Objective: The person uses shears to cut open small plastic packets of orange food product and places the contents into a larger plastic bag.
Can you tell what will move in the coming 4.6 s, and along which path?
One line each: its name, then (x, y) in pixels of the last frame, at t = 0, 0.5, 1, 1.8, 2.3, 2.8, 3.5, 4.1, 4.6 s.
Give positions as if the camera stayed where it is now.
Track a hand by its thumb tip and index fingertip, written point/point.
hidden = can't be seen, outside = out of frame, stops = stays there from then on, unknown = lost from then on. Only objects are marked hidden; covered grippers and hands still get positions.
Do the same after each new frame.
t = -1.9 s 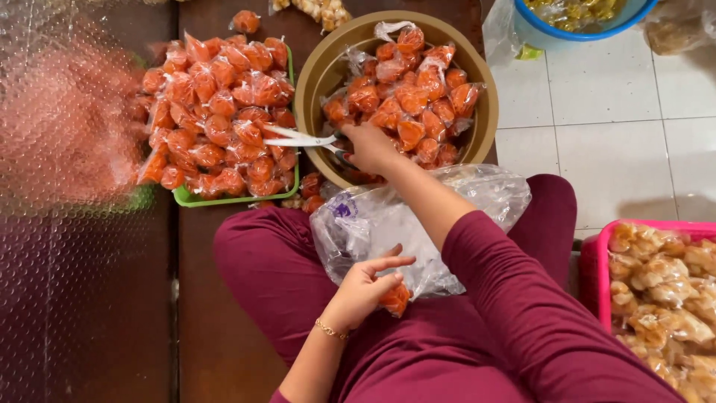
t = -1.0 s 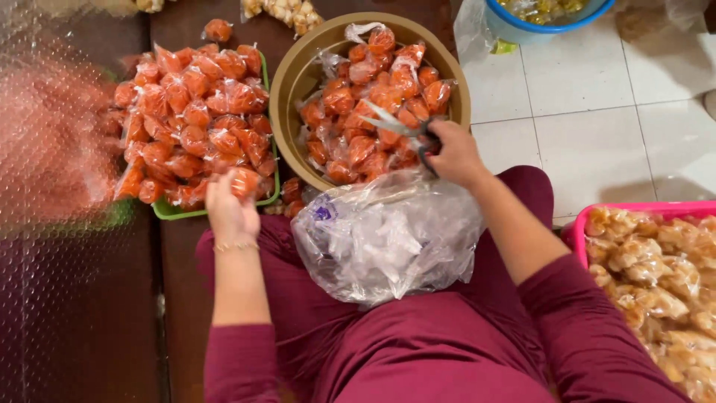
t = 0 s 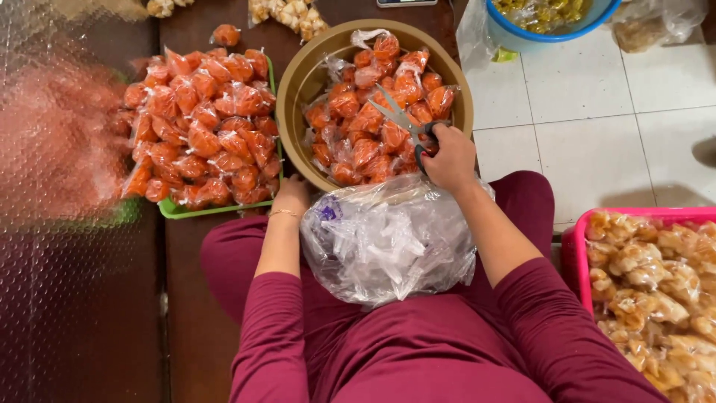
black-handled scissors: (408, 127) (406, 126) (406, 124) (405, 122) (406, 124) (405, 124) (408, 124) (409, 125) (424, 119)
small packet of pale yellow food: (276, 208) (276, 208) (276, 208) (268, 190) (262, 176) (283, 198) (200, 163) (192, 161) (192, 161)
small orange food packet: (270, 177) (258, 172) (222, 172) hidden hidden hidden hidden hidden hidden
left hand: (310, 196)/(311, 192) (246, 166)/(235, 157) (217, 170)/(209, 167) (289, 202)/(293, 200) (251, 172)/(244, 165) (287, 195)/(279, 185) (198, 164)/(178, 175) (271, 209)/(258, 211) (290, 180)/(289, 171)

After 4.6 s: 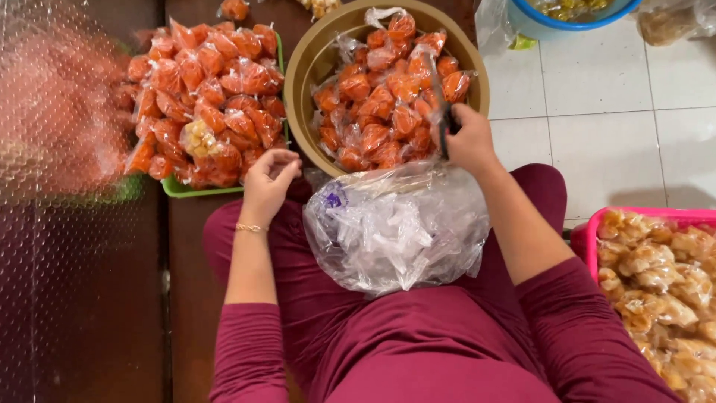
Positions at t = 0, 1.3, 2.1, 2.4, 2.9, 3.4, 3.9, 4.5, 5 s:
black-handled scissors: (441, 106) (428, 175) (439, 243) (422, 240) (434, 237) (418, 200) (379, 237) (385, 224) (381, 220)
small orange food packet: hidden (401, 230) (374, 258) (389, 279) (318, 227) (261, 186) (215, 152) hidden hidden
left hand: (298, 164)/(298, 156) (418, 233)/(393, 213) (372, 234)/(386, 190) (395, 261)/(417, 216) (401, 266)/(414, 231) (389, 257)/(407, 227) (204, 135)/(198, 128) (312, 187)/(296, 175) (310, 241)/(321, 226)
right hand: (433, 130)/(440, 123) (405, 219)/(412, 207) (454, 278)/(452, 259) (447, 282)/(433, 257) (440, 267)/(462, 256) (407, 237)/(418, 209) (377, 262)/(378, 225) (384, 237)/(385, 206) (378, 233)/(383, 212)

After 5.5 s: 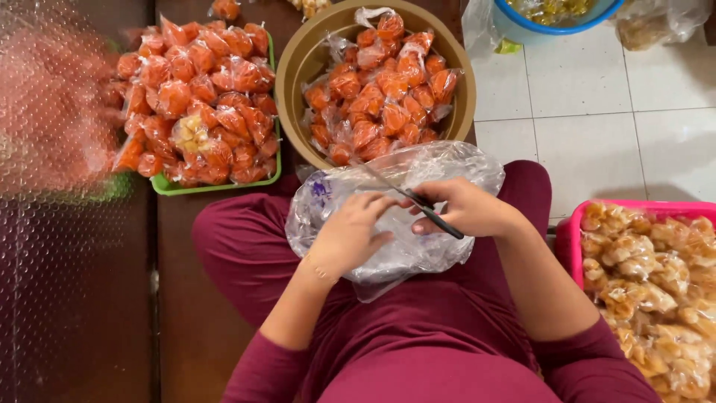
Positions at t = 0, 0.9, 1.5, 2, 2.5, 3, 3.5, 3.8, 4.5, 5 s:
black-handled scissors: (407, 196) (381, 97) (432, 160) (428, 192) (414, 237) (397, 236) (414, 194) (403, 194) (414, 200) (405, 204)
small orange food packet: hidden hidden (379, 181) (382, 242) (357, 253) (368, 267) (311, 226) (215, 178) (138, 151) (189, 166)
left hand: (394, 236)/(397, 203) (396, 248)/(414, 218) (364, 183)/(359, 176) (372, 228)/(383, 206) (365, 235)/(371, 192) (381, 251)/(392, 211) (303, 208)/(298, 170) (201, 165)/(173, 152) (174, 132)/(147, 122) (402, 241)/(403, 221)
right hand: (409, 232)/(404, 207) (392, 125)/(399, 109) (390, 190)/(399, 174) (429, 227)/(418, 212) (424, 270)/(420, 256) (408, 267)/(430, 254) (405, 222)/(418, 210) (406, 230)/(418, 205) (410, 226)/(423, 202) (423, 220)/(431, 194)

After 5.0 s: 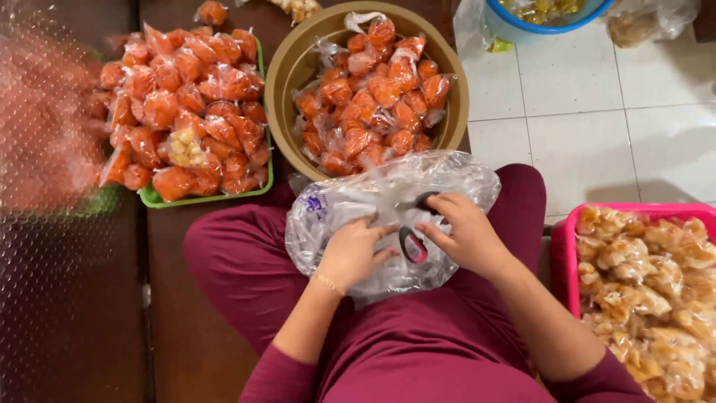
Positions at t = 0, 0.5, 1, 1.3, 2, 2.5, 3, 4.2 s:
black-handled scissors: (401, 213) (366, 207) (406, 221) (406, 224) (367, 222) (395, 208) (375, 232) (390, 228)
left hand: (398, 250)/(399, 229) (382, 237)/(387, 232) (380, 270)/(379, 219) (391, 265)/(368, 248) (370, 217)/(384, 229) (349, 136)/(364, 146) (360, 157)/(362, 136) (332, 187)/(320, 189)
right hand: (419, 229)/(427, 202) (400, 221)/(397, 219) (416, 247)/(431, 249) (416, 255)/(409, 256) (390, 249)/(400, 245) (387, 264)/(394, 239) (388, 274)/(374, 246) (385, 253)/(393, 244)

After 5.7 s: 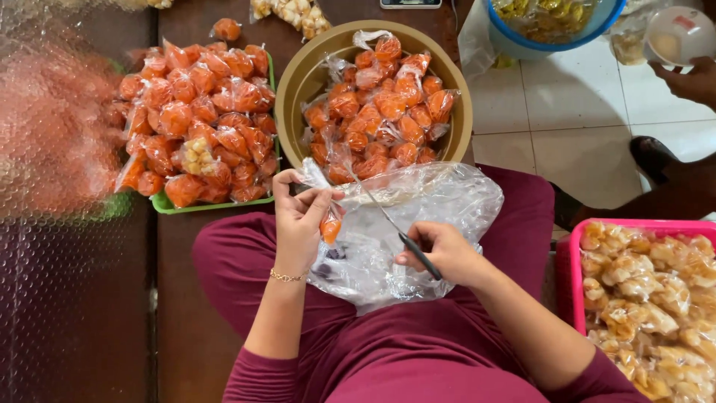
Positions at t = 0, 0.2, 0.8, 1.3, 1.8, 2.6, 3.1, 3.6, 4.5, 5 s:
black-handled scissors: (401, 234) (404, 237) (404, 246) (404, 253) (399, 254) (415, 235) (422, 119) (398, 98) (448, 92) (406, 226)
small orange food packet: (330, 225) (328, 229) (332, 245) (352, 271) hidden hidden (234, 171) hidden hidden hidden
small orange food packet: hidden hidden hidden hidden hidden hidden hidden hidden (392, 129) (358, 238)
left hand: (327, 192)/(300, 181) (326, 193)/(300, 187) (344, 229)/(365, 194) (371, 261)/(399, 226) (375, 268)/(403, 237) (332, 209)/(341, 189) (232, 178)/(204, 146) (216, 170)/(196, 148) (342, 180)/(340, 165) (348, 197)/(325, 181)
right hand: (398, 262)/(408, 256) (406, 262)/(412, 258) (413, 276)/(414, 262) (409, 283)/(426, 269) (403, 283)/(413, 268) (413, 265)/(423, 256) (419, 154)/(441, 121) (420, 118)/(427, 96) (404, 139)/(415, 118) (400, 266)/(403, 238)

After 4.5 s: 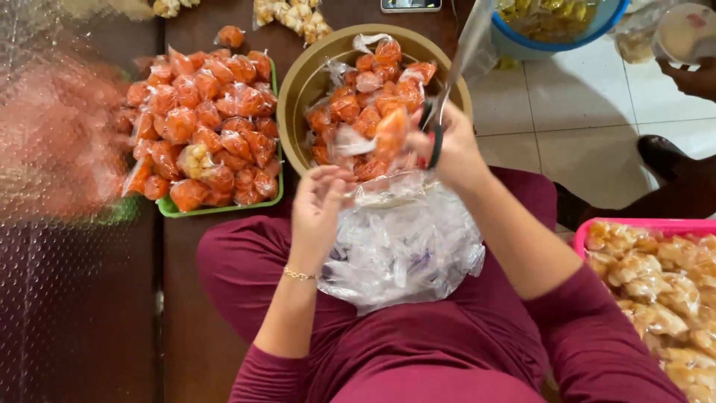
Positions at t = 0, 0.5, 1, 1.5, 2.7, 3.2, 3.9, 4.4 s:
black-handled scissors: (444, 95) (404, 229) (431, 245) (421, 256) (447, 204) (410, 120) (444, 105) (407, 133)
small orange food packet: (389, 132) (357, 241) (356, 254) (378, 280) hidden (273, 198) (204, 137) hidden
small orange food packet: hidden (443, 135) (443, 135) (443, 135) (443, 135) (428, 130) (412, 125) (369, 192)
left hand: (340, 183)/(338, 169) (346, 201)/(324, 185) (364, 236)/(359, 191) (392, 267)/(409, 225) (394, 261)/(409, 254) (264, 179)/(262, 178) (223, 138)/(192, 123) (390, 195)/(364, 177)
right hand: (401, 142)/(412, 122) (399, 268)/(402, 241) (441, 270)/(439, 269) (423, 291)/(426, 268) (426, 229)/(435, 210) (428, 139)/(437, 119) (426, 121)/(438, 105) (372, 171)/(387, 151)

